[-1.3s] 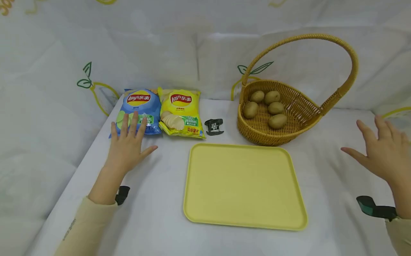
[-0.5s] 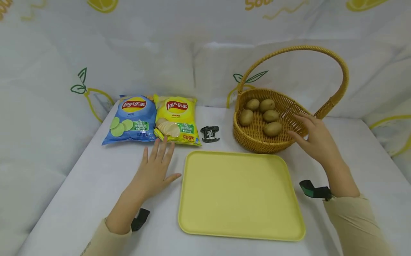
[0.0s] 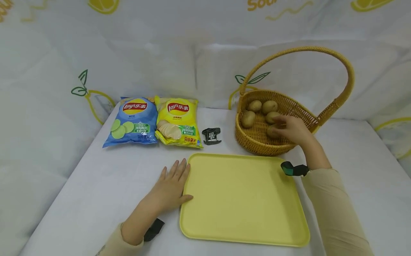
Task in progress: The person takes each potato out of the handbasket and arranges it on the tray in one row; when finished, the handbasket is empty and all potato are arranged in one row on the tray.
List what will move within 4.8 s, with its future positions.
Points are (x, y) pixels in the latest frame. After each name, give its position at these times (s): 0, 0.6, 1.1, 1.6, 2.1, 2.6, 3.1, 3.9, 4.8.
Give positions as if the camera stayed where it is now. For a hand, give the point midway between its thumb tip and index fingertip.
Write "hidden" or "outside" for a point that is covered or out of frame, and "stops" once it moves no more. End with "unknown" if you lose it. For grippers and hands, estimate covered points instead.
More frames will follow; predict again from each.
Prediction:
brown potato: (274, 132) (273, 131) (271, 123) (267, 117) (236, 130) (203, 154) (199, 158) stops
right hand: (276, 125) (277, 131) (276, 120) (273, 115) (242, 130) (207, 155) (209, 157) (210, 155) (275, 111)

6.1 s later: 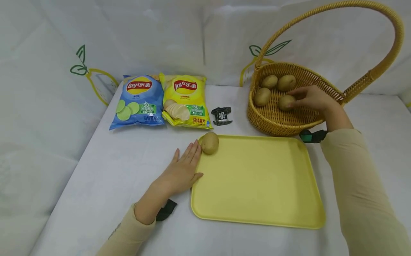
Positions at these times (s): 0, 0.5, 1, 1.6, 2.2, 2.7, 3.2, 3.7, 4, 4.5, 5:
brown potato: (287, 103) (287, 98) (281, 98) (241, 130) (228, 144) stops
right hand: (292, 97) (294, 93) (286, 97) (247, 129) (231, 144) (233, 139) (242, 126) (282, 84) (292, 75) (296, 72) (291, 77)

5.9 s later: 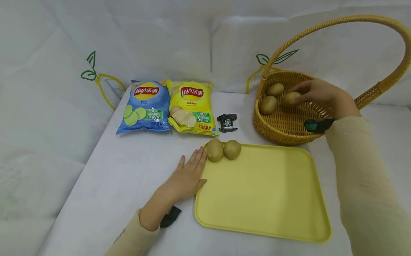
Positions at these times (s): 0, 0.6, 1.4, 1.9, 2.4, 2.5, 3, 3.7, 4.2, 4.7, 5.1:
brown potato: (292, 100) (295, 99) (273, 121) (263, 136) (254, 141) (252, 143) (251, 147) (251, 148) (253, 155) (250, 151) (251, 151)
right hand: (294, 96) (296, 96) (276, 121) (267, 138) (257, 143) (256, 144) (253, 147) (254, 149) (252, 153) (251, 151) (259, 139)

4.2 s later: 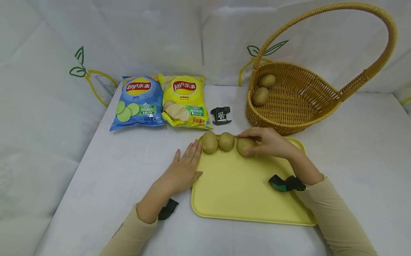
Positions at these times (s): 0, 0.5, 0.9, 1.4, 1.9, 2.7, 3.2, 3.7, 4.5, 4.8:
brown potato: (260, 96) (260, 96) (260, 96) (260, 96) (260, 96) (258, 103) (259, 104) (266, 103) (272, 113) (271, 122)
right hand: (246, 145) (244, 142) (252, 131) (271, 94) (271, 88) (262, 101) (262, 104) (271, 101) (278, 111) (277, 122)

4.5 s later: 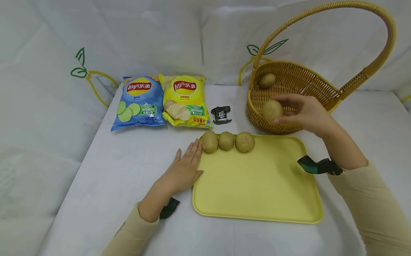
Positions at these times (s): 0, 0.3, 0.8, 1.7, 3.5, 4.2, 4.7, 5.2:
brown potato: (272, 112) (271, 121) (267, 145) stops
right hand: (278, 110) (277, 121) (271, 144) (271, 144) (289, 80) (282, 69) (278, 73) (275, 75)

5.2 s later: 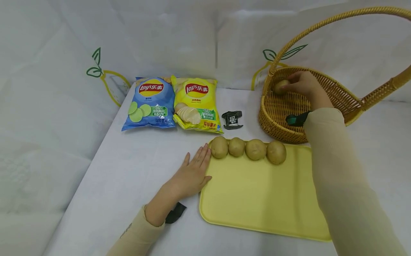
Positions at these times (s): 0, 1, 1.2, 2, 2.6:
brown potato: (281, 87) (289, 83) (292, 85) (299, 105) (307, 133)
right hand: (290, 80) (296, 78) (299, 79) (310, 101) (320, 131)

